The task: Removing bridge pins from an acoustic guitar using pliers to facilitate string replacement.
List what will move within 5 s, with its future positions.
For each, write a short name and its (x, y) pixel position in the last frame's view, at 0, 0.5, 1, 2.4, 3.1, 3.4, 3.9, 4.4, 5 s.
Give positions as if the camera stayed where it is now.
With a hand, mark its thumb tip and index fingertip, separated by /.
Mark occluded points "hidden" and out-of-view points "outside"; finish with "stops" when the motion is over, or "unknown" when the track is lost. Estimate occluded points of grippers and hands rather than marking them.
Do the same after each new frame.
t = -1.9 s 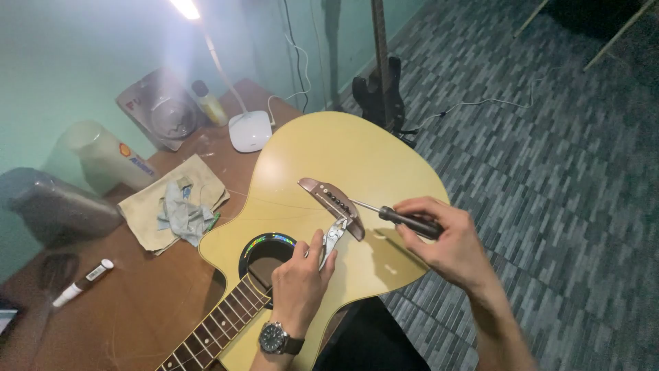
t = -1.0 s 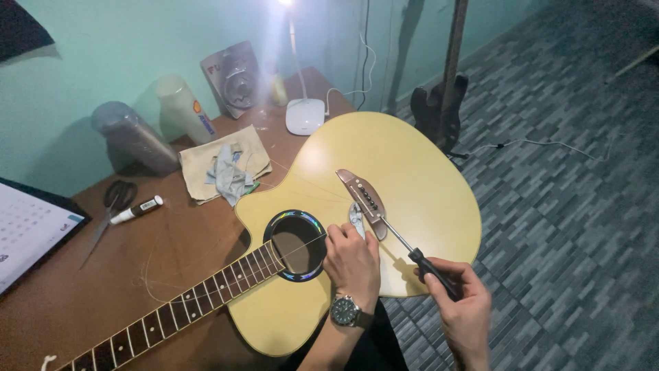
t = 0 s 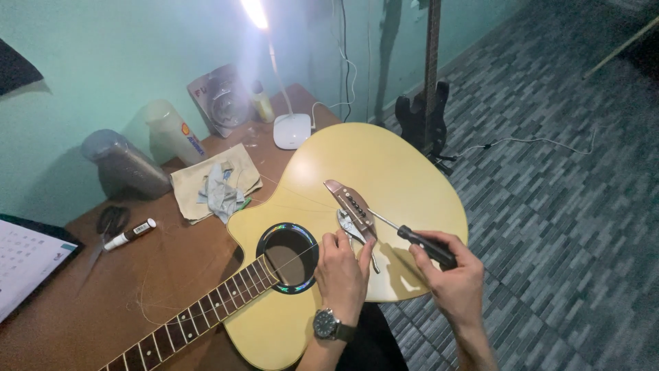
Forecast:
black-handled screwdriver: (408, 234) (375, 203) (363, 210) (328, 238) stops
left hand: (372, 241)/(346, 237) (369, 271)/(344, 219) (374, 268)/(339, 215) (287, 283)/(294, 278) (319, 249)/(322, 232) (303, 252)/(328, 226) (303, 250)/(321, 225) (307, 250)/(328, 227) (308, 248)/(329, 226)
right hand: (415, 254)/(420, 236) (367, 208)/(378, 199) (349, 216)/(361, 206) (324, 250)/(319, 254) (344, 253)/(347, 236) (341, 255)/(372, 215) (345, 246)/(365, 211) stops

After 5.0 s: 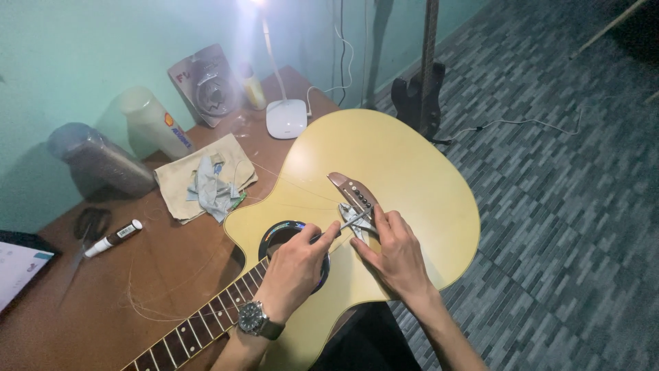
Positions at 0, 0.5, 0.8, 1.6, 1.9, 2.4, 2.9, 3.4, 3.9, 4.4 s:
black-handled screwdriver: (334, 233) (335, 227) (333, 227) (333, 230) (334, 230) (334, 232) (332, 233) (326, 228) (322, 228) (317, 228)
silver pliers: (356, 225) (357, 224) (357, 224) (358, 225) (358, 225) (360, 232) (359, 231) (355, 229) (328, 254) (328, 254)
left hand: (315, 246)/(336, 222) (312, 239)/(335, 217) (318, 238)/(335, 226) (317, 242)/(335, 227) (310, 246)/(334, 221) (309, 247)/(335, 223) (309, 247)/(332, 224) (308, 242)/(326, 219) (318, 243)/(333, 235) (311, 248)/(306, 215)
right hand: (354, 242)/(374, 204) (354, 240)/(375, 204) (353, 239)/(375, 207) (355, 239)/(377, 207) (354, 241)/(378, 202) (372, 210)/(372, 209) (379, 250)/(381, 244) (352, 249)/(375, 244) (272, 186)/(254, 182) (189, 220)/(189, 222)

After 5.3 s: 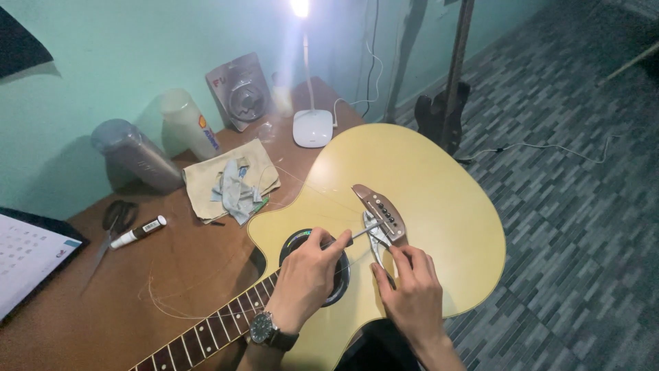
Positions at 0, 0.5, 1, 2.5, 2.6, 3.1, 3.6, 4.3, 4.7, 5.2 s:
left hand: (330, 250)/(347, 233) (334, 262)/(357, 229) (333, 256)/(358, 228) (331, 254)/(354, 227) (330, 254)/(355, 227) (329, 246)/(354, 226) (337, 235)/(351, 225) (335, 238)/(351, 227) (331, 241)/(352, 227) (333, 246)/(350, 227)

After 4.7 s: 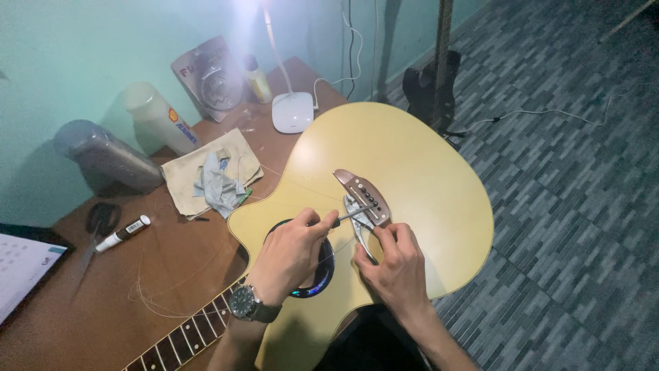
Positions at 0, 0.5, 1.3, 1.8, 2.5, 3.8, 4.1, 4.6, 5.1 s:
black bridge pin: (374, 203) (374, 203) (374, 203) (374, 203) (374, 203) (374, 203) (374, 203) (378, 206) (360, 195)
left hand: (313, 232)/(335, 216) (317, 237)/(334, 216) (309, 234)/(334, 215) (315, 237)/(335, 216) (322, 243)/(335, 222) (314, 239)/(335, 217) stops
right hand: (361, 247)/(375, 232) (362, 246)/(375, 233) (360, 248)/(374, 234) (362, 248)/(375, 234) (362, 248)/(376, 237) (360, 247)/(375, 235) (362, 247)/(375, 234) (387, 218)/(385, 209) (372, 193)/(365, 190)

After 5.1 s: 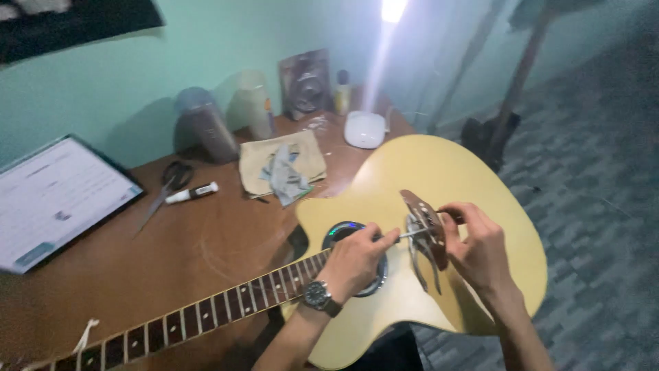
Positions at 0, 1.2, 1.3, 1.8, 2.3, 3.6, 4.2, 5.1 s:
silver pliers: (422, 250) (417, 245) (418, 245) (415, 241) stops
black bridge pin: (438, 212) (250, 215) stops
right hand: (445, 214)/(440, 209) (407, 272)/(434, 256) (406, 270)/(430, 256) (411, 263)/(428, 248) stops

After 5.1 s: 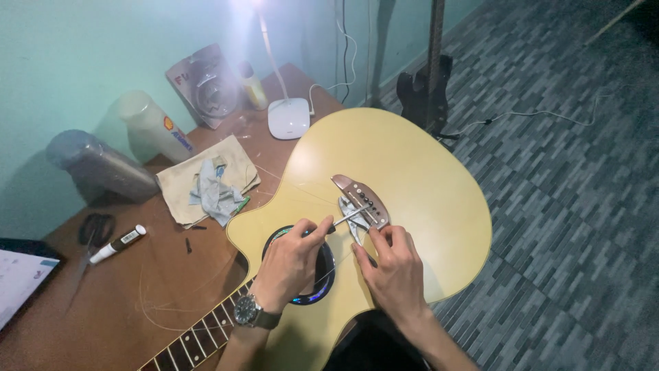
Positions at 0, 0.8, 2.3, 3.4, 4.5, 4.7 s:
black-handled screwdriver: (331, 228) (332, 227) (348, 220) (324, 226) (331, 221) (330, 222)
silver pliers: (354, 224) (355, 222) (371, 222) (357, 226) (352, 223) (351, 222)
left hand: (317, 238)/(331, 218) (313, 242)/(331, 218) (335, 253)/(347, 220) (304, 239)/(323, 218) stops
right hand: (356, 246)/(369, 231) (357, 246)/(369, 231) (188, 245)/(185, 235) (364, 259)/(375, 237) stops

